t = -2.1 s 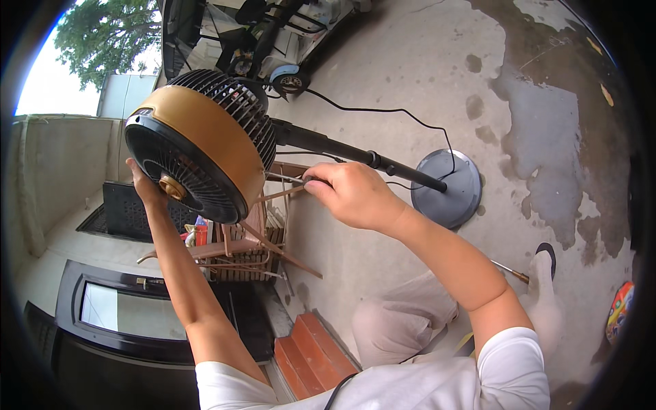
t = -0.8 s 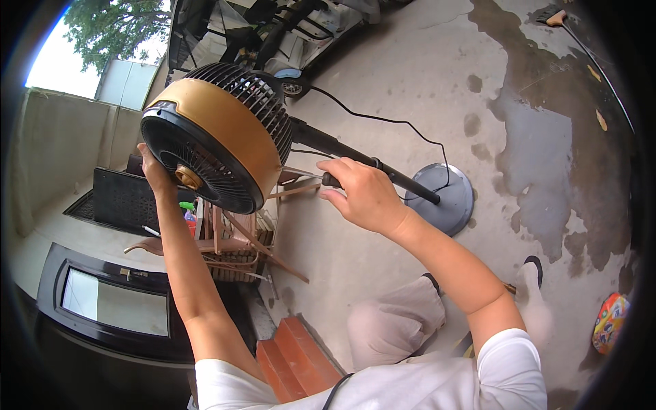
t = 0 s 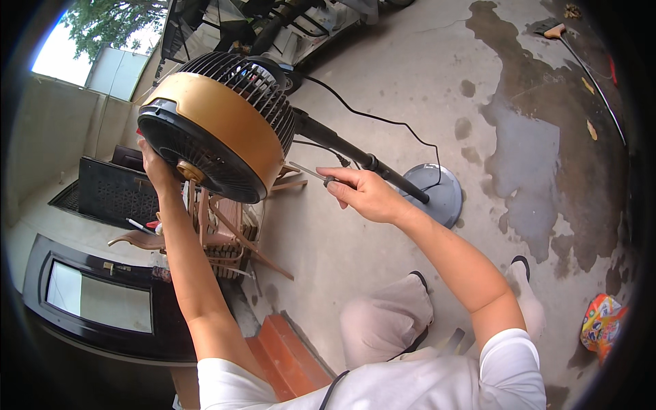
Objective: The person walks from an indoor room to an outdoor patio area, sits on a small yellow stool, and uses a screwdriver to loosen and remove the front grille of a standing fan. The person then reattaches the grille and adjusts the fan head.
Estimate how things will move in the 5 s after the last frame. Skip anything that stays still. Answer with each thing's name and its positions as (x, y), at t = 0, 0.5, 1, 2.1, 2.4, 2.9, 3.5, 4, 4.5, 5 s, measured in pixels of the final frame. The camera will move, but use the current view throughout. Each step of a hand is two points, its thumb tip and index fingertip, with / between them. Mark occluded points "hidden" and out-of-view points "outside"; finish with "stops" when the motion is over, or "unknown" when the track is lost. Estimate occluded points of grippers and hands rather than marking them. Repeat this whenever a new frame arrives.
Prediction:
left hand: (139, 140)/(154, 127) (293, 195)/(299, 181) (280, 169)/(286, 156) stops
right hand: (331, 186)/(326, 184) (332, 179)/(331, 189) (331, 176)/(337, 194) (332, 172)/(331, 193) (331, 173)/(330, 194) (333, 170)/(329, 193) (332, 171)/(327, 196) (330, 168)/(335, 195) (331, 180)/(333, 176) (333, 185)/(321, 183)

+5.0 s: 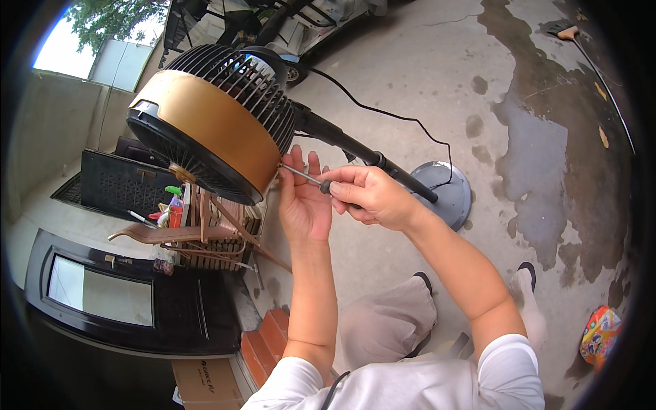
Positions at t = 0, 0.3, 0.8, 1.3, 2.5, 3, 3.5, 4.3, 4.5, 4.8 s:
black-handled screwdriver: (326, 187) (325, 181) (329, 180) (331, 177) (334, 178) (332, 175) (335, 177) (334, 182) stops
right hand: (335, 188)/(323, 185) (336, 193)/(332, 171) (337, 185)/(332, 165) (339, 189)/(348, 180) (349, 196)/(350, 184) (359, 183)/(352, 169) (360, 177)/(350, 169) (349, 188)/(348, 191) (351, 184)/(348, 190) (346, 187)/(346, 189)

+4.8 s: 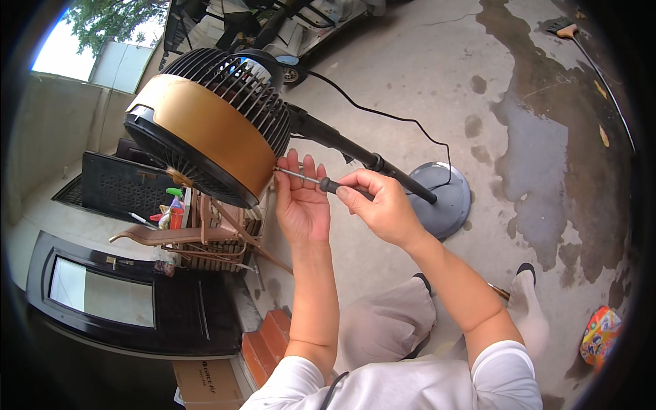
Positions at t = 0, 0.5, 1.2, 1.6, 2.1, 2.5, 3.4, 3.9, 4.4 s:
black-handled screwdriver: (326, 184) (322, 185) (326, 184) (323, 186) (328, 185) (341, 182) (389, 191) (446, 214) (482, 243)
left hand: (276, 175)/(281, 161) (275, 174)/(281, 162) (276, 173)/(282, 162) (276, 172)/(281, 161) (279, 172)/(281, 163) (278, 172)/(281, 163) (302, 177)/(304, 171) (416, 218)/(417, 223) (426, 225)/(425, 218)
right hand: (341, 190)/(342, 192) (344, 197)/(342, 184) (343, 193)/(349, 187) (342, 201)/(345, 186) (341, 198)/(344, 185) (341, 190)/(345, 176) (369, 200)/(374, 192) (421, 222)/(422, 220) (477, 253)/(480, 249)

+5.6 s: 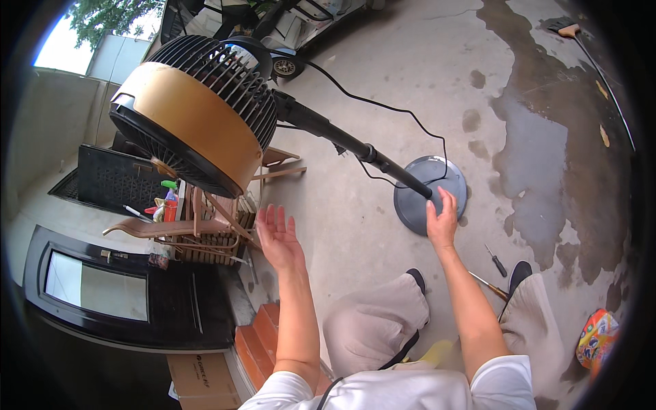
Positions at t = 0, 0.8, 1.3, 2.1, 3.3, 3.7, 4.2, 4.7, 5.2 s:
black and gold standing fan: (197, 116) (197, 119) (201, 120) (202, 114) (221, 98) (228, 83) (234, 68) (232, 76) (225, 87)
left hand: (256, 222)/(263, 208) (121, 156)/(142, 133) (132, 142)/(149, 124) (136, 121)/(159, 104) (132, 113)/(165, 104) (127, 112)/(163, 106) (127, 98)/(164, 91) (127, 109)/(163, 102) (128, 120)/(160, 115)
right hand: (429, 207)/(439, 192) (244, 214)/(264, 144) (251, 208)/(267, 141) (245, 206)/(260, 145) (245, 144)/(293, 108) (258, 108)/(290, 98) (268, 87)/(291, 92) (266, 100)/(281, 103) (263, 110)/(276, 108)

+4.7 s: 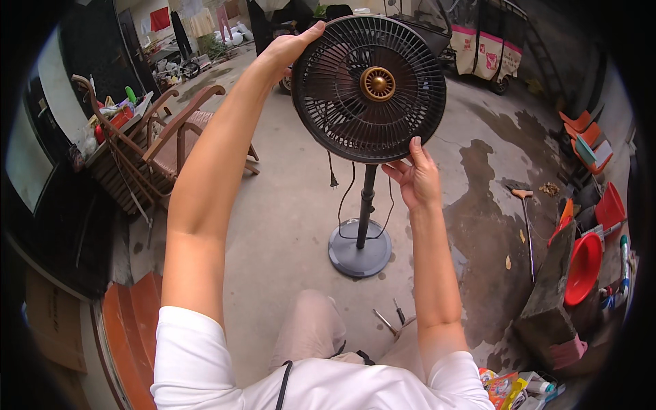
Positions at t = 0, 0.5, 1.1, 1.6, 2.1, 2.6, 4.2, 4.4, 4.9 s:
black and gold standing fan: (370, 89) (364, 89) (361, 93) (360, 92) (341, 97) (330, 103) (334, 105) (329, 106) (307, 109)
left hand: (323, 24)/(320, 46) (312, 27)/(313, 52) (306, 33)/(307, 55) (302, 30)/(303, 51) (277, 46)/(283, 58) (258, 70)/(275, 76) (255, 93)/(275, 100) (256, 94)/(272, 100) (234, 101)/(257, 101)
right hand: (417, 137)/(403, 138) (410, 138)/(400, 138) (408, 144)/(398, 140) (406, 142)/(397, 143) (399, 138)/(404, 138) (376, 102)/(400, 87) (399, 165)/(412, 153) (367, 196)/(386, 178) (349, 190)/(357, 186)

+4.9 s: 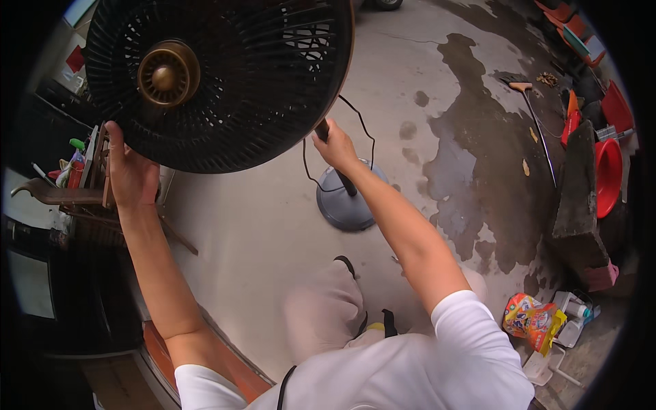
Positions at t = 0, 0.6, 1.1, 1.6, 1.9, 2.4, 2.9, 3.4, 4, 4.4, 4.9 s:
black and gold standing fan: (210, 72) (223, 69) (138, 125) (203, 174) (221, 184) (240, 208) (250, 235) (258, 246) (260, 245) (262, 245) (262, 254)
left hand: (110, 127)/(139, 104) (105, 92)/(139, 72) (77, 176)/(95, 151) (170, 226)/(189, 215) (189, 232)/(208, 225) (210, 243)/(230, 240) (227, 265)/(245, 266) (235, 275)/(257, 278) (239, 273)/(262, 279) (243, 272)/(266, 277) (246, 282)/(267, 286)
right hand: (314, 137)/(323, 129) (315, 117)/(320, 113) (302, 119)/(300, 115) (347, 169)/(345, 165) (353, 187)/(352, 185) (354, 207)/(354, 203) (349, 224)/(349, 222) (350, 233)/(351, 228) (353, 233)/(350, 219) (359, 227)/(355, 216) (358, 231)/(355, 223)

